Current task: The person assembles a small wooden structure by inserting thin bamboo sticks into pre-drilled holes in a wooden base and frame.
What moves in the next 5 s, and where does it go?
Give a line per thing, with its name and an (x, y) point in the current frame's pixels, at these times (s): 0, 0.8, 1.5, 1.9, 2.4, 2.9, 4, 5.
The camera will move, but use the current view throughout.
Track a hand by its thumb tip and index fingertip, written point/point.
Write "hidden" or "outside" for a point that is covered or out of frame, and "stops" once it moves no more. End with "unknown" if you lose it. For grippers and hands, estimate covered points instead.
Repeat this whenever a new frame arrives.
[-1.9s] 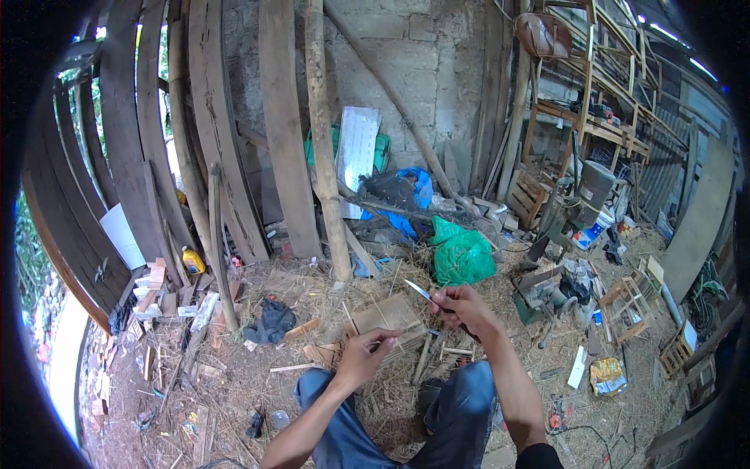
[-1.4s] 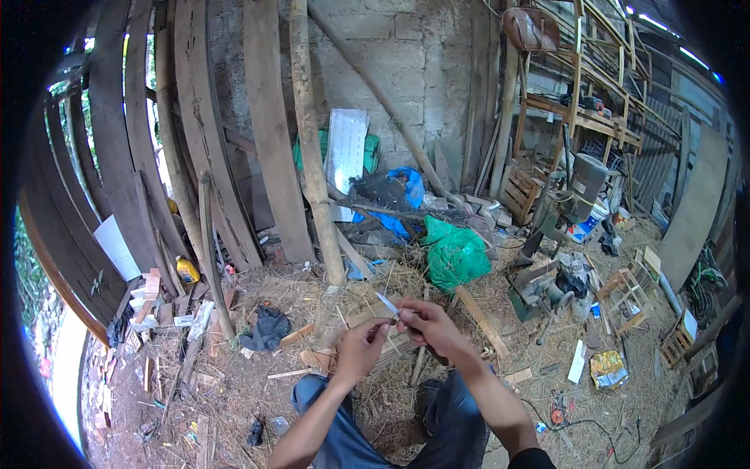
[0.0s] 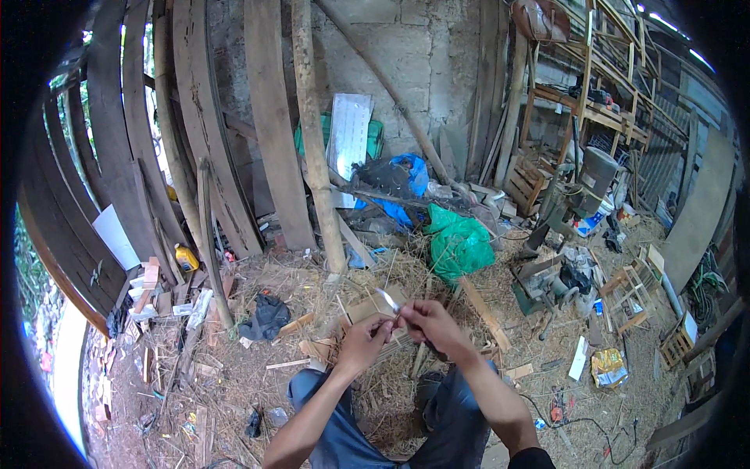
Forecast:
small knife with dark handle: (409, 321) (462, 302) (460, 305) (429, 320) (441, 299) (429, 298) (426, 306) (425, 313)
thin bamboo stick: (393, 319) (390, 327) (388, 346) (399, 336) (383, 317) (392, 324) (374, 335) (404, 313)
left hand: (391, 327)/(397, 326) (378, 333)/(382, 331) (378, 348)/(384, 351) (387, 345)/(390, 345) (368, 309)/(374, 306) (396, 323)/(394, 311) (396, 318)/(396, 314) (402, 314)/(400, 313)
right hand: (410, 304)/(408, 317) (458, 276)/(448, 274) (452, 283)/(442, 285) (423, 307)/(422, 317) (422, 285)/(424, 283) (413, 301)/(414, 300) (421, 295)/(414, 304) (418, 299)/(415, 307)

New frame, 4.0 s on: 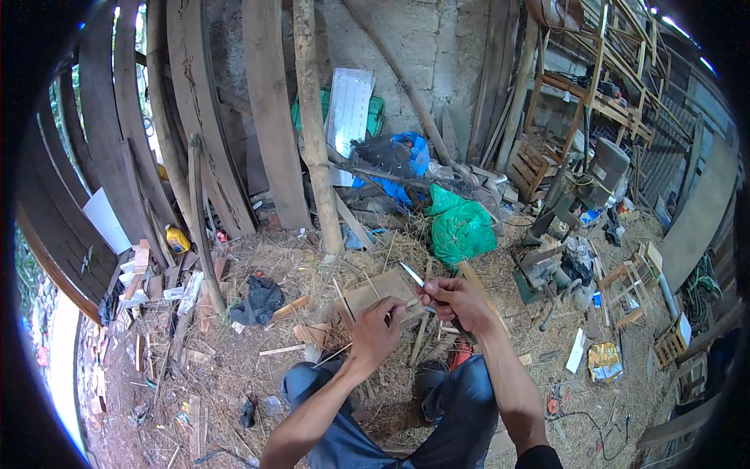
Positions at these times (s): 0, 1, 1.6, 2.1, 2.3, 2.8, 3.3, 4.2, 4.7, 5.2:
small knife with dark handle: (434, 297) (433, 305) (442, 311) (501, 284) (439, 315) (444, 308) (431, 326) (454, 308) (444, 319) (462, 318)
thin bamboo stick: (377, 327) (410, 304) (405, 317) (400, 337) (404, 312) (390, 338) (408, 318) (402, 328) stops
left hand: (401, 309)/(401, 305) (408, 305)/(406, 304) (397, 320)/(396, 318) (389, 338)/(389, 334) (397, 320)/(397, 315) (416, 328)/(412, 323) (404, 321)/(403, 322) (399, 336)/(401, 338) (394, 332)/(393, 333) (398, 331)/(397, 331)
right hand: (429, 284)/(421, 294) (426, 290)/(422, 298) (442, 300)/(432, 299) (493, 267)/(486, 267) (435, 306)/(427, 305) (440, 290)/(438, 303) (425, 308)/(420, 315) (454, 290)/(446, 297) (442, 294)/(433, 296) (456, 292)/(447, 294)

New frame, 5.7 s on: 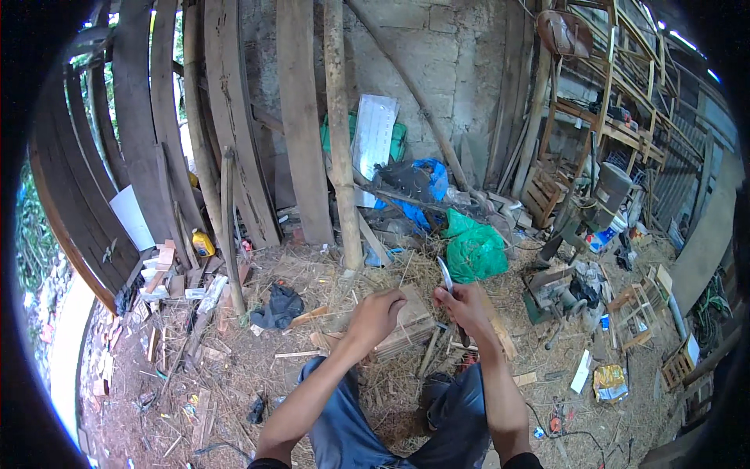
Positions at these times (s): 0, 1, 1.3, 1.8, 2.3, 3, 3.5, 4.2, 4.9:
small knife with dark handle: (452, 299) (452, 310) (440, 310) (437, 307) (430, 289) (444, 287) (473, 280) (466, 277) (425, 294)
thin bamboo stick: (405, 279) (410, 271) (416, 285) (400, 244) (418, 286) (439, 278) (410, 296) (415, 309) (415, 289)
left hand: (402, 301)/(401, 300) (425, 288)/(425, 284) (421, 278)/(422, 275) (402, 275)/(411, 273) (414, 285)/(416, 284) (419, 295)/(422, 298) (407, 296)/(410, 299) (411, 302)/(414, 308) (407, 295)/(408, 291)
right hand: (438, 290)/(437, 303) (451, 289)/(443, 295) (432, 294)/(426, 303) (433, 290)/(424, 295) (428, 276)/(423, 267) (440, 277)/(438, 285) (475, 261)/(469, 258) (466, 262)/(457, 262) (423, 285)/(420, 289)

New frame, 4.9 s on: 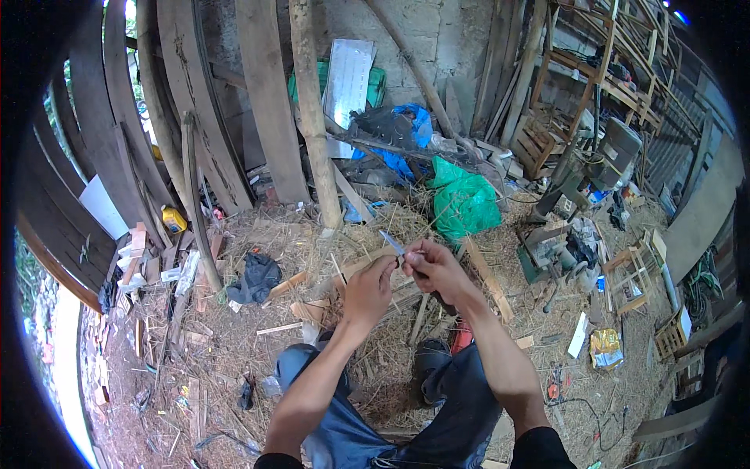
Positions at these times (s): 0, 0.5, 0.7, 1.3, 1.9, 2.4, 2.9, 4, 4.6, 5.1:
small knife with dark handle: (414, 265) (469, 242) (464, 245) (428, 262) (467, 242) (501, 237) (447, 257) (428, 270) (442, 265) (451, 255)
thin bamboo stick: (401, 258) (399, 271) (398, 267) (403, 262) (399, 277) (386, 275) (392, 259) (405, 266) (393, 271) (404, 277)
left hand: (392, 267)/(393, 261) (392, 273)/(393, 268) (393, 268)/(392, 263) (393, 269)/(395, 263) (390, 276)/(392, 273) (377, 272)/(381, 272) (387, 268)/(389, 264) (399, 269)/(400, 264) (386, 271)/(389, 271) (396, 276)/(398, 277)
right hand: (410, 253)/(407, 259) (468, 221)/(462, 224) (464, 222)/(457, 220) (422, 246)/(417, 254) (468, 221)/(462, 225) (503, 218)/(500, 219) (446, 231)/(438, 227) (415, 250)/(412, 258) (435, 237)/(426, 235) (443, 231)/(435, 234)

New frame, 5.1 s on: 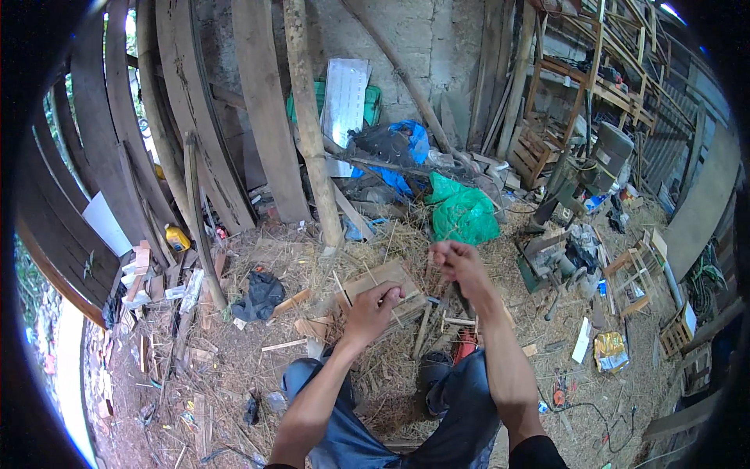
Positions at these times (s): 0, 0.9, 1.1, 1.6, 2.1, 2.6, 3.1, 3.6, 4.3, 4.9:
small knife with dark handle: (449, 270) (463, 269) (472, 267) (432, 282) (428, 320) (430, 327) (429, 326) (485, 287) (443, 322) (423, 327)
thin bamboo stick: (403, 292) (403, 292) (399, 289) (407, 278) (405, 309) (406, 318) (398, 314) (407, 331) (381, 312) (355, 296)
left hand: (396, 291)/(398, 292) (395, 292)/(394, 285) (393, 290)/(394, 282) (394, 289)/(398, 281) (399, 316)/(402, 312) (399, 325)/(402, 322) (388, 316)/(391, 312) (388, 340)/(391, 339) (377, 278)/(378, 270) (326, 237)/(327, 232)
right hand: (440, 246)/(432, 250) (450, 241)/(446, 253) (473, 237)/(464, 239) (422, 265)/(416, 273) (422, 292)/(413, 297) (416, 307)/(412, 317) (427, 294)/(416, 293) (476, 260)/(468, 265) (420, 321)/(420, 323) (401, 326)/(399, 330)

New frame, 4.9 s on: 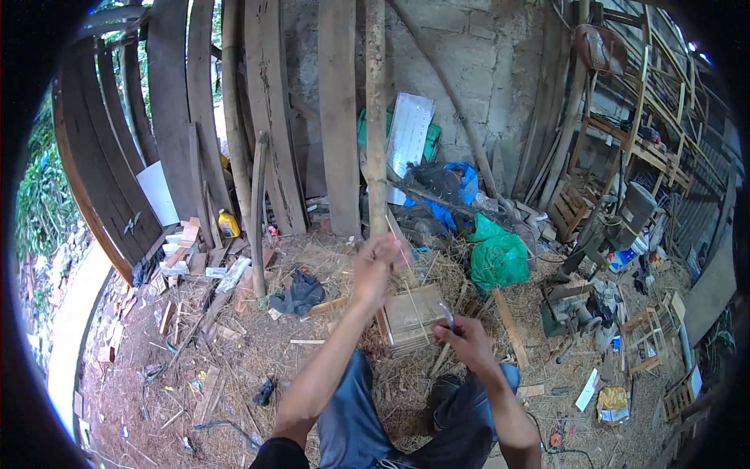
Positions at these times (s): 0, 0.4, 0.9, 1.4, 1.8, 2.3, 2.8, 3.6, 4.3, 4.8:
small knife with dark handle: (456, 331) (473, 304) (478, 328) (473, 323) (475, 318) (491, 311) (467, 323) (465, 323) (494, 321) (476, 321)
thin bamboo stick: (409, 293) (449, 295) (454, 320) (448, 320) (442, 323) (450, 322) (448, 312) (445, 305) (452, 317) (456, 308)
left hand: (397, 243)/(398, 239) (445, 299)/(449, 294) (441, 330)/(441, 325) (439, 333)/(438, 330) (437, 331)/(436, 328) (440, 331)/(439, 326) (440, 322)/(440, 316) (430, 319)/(435, 308) (439, 326)/(442, 320) (447, 318)/(446, 314)
right hand: (438, 327)/(436, 330) (473, 281)/(460, 282) (471, 307)/(465, 312) (465, 307)/(461, 314) (468, 301)/(461, 306) (484, 290)/(477, 296) (466, 304)/(457, 306) (465, 300)/(456, 302) (493, 290)/(482, 292) (473, 296)/(460, 299)

